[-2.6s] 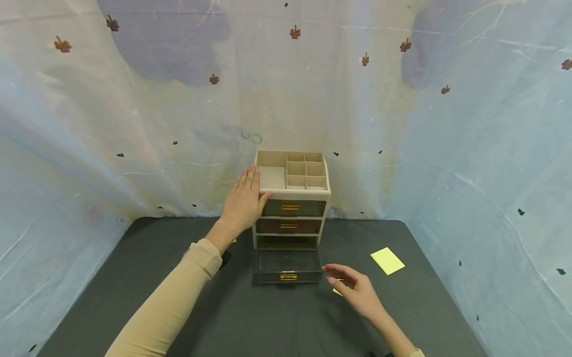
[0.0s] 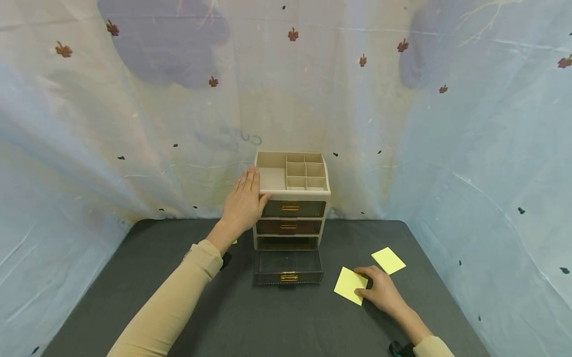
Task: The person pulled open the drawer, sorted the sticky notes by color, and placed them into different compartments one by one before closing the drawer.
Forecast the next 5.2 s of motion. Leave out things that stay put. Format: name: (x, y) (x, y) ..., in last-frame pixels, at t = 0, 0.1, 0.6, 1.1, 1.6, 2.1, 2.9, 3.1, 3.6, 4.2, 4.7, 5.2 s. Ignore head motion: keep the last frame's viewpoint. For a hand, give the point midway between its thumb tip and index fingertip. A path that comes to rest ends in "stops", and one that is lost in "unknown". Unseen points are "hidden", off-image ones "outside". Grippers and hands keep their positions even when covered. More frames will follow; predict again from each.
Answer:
yellow sticky note pad: (350, 286) (350, 285) (351, 286) (352, 286) (351, 278) (345, 266) (316, 254) (309, 253) (293, 250) (278, 257) (273, 264) (272, 265)
right hand: (352, 282) (352, 281) (353, 276) (354, 275) (356, 268) (350, 256) (321, 245) (314, 243) (296, 241) (277, 248) (270, 256) (268, 256)

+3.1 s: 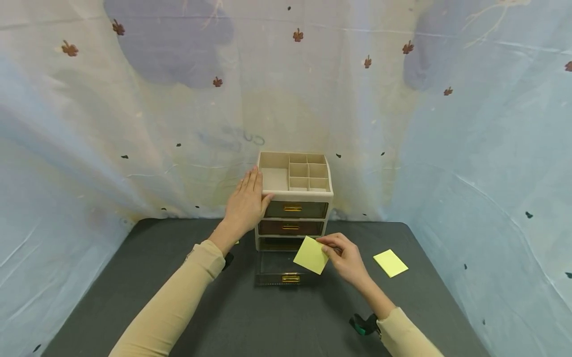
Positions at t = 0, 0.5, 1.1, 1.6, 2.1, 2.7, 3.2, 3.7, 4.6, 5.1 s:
yellow sticky note pad: (311, 255) (295, 252) (280, 259) (274, 266) stops
right hand: (316, 245) (298, 242) (279, 249) (272, 257) (269, 257) (271, 257) (272, 260) (272, 259) (280, 244) (305, 244)

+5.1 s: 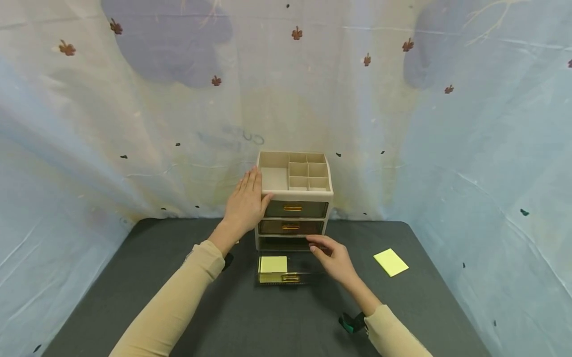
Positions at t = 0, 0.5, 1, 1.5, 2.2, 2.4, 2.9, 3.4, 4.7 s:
right hand: (304, 243) (332, 247) (364, 248) (393, 253) (398, 262) (396, 262) (394, 264) (393, 264) (398, 255)

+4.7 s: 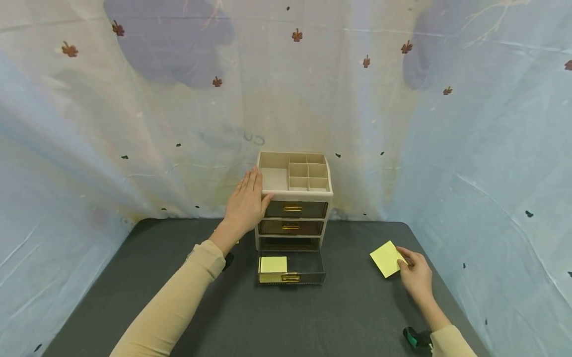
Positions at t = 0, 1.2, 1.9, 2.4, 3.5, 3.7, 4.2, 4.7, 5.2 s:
yellow sticky note pad: (388, 259) (356, 248) (326, 247) (311, 251) (301, 267) stops
right hand: (398, 256) (364, 244) (332, 242) (315, 245) (298, 259) stops

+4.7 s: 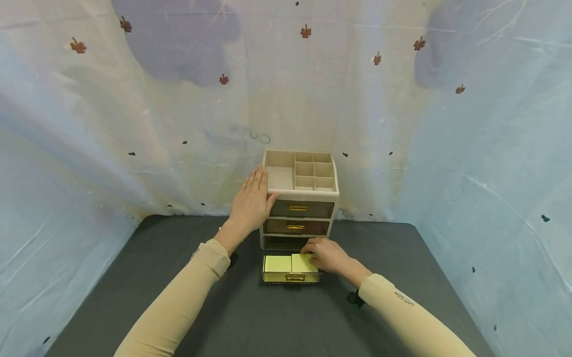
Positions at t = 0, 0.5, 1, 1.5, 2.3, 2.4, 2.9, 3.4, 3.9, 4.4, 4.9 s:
right hand: (302, 260) (301, 262) (299, 259) (299, 240) (326, 188) (325, 186) (324, 173) unknown

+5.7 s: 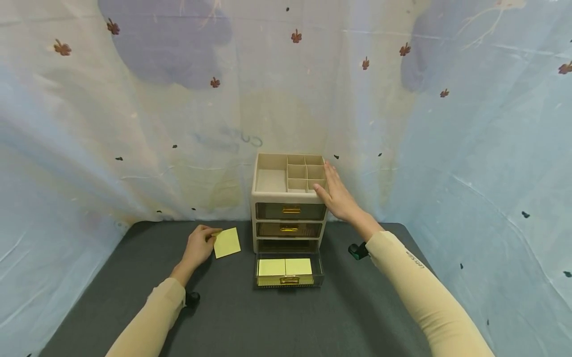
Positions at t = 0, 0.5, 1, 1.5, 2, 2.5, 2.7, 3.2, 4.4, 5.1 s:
yellow sticky note pad: (227, 243) (229, 242) (232, 237) (239, 233) (253, 237) (274, 250) (278, 254) (284, 263) (286, 267) (284, 268)
left hand: (212, 234) (214, 234) (216, 229) (221, 225) (237, 229) (261, 240) (267, 244) (275, 254) (278, 261) (277, 262)

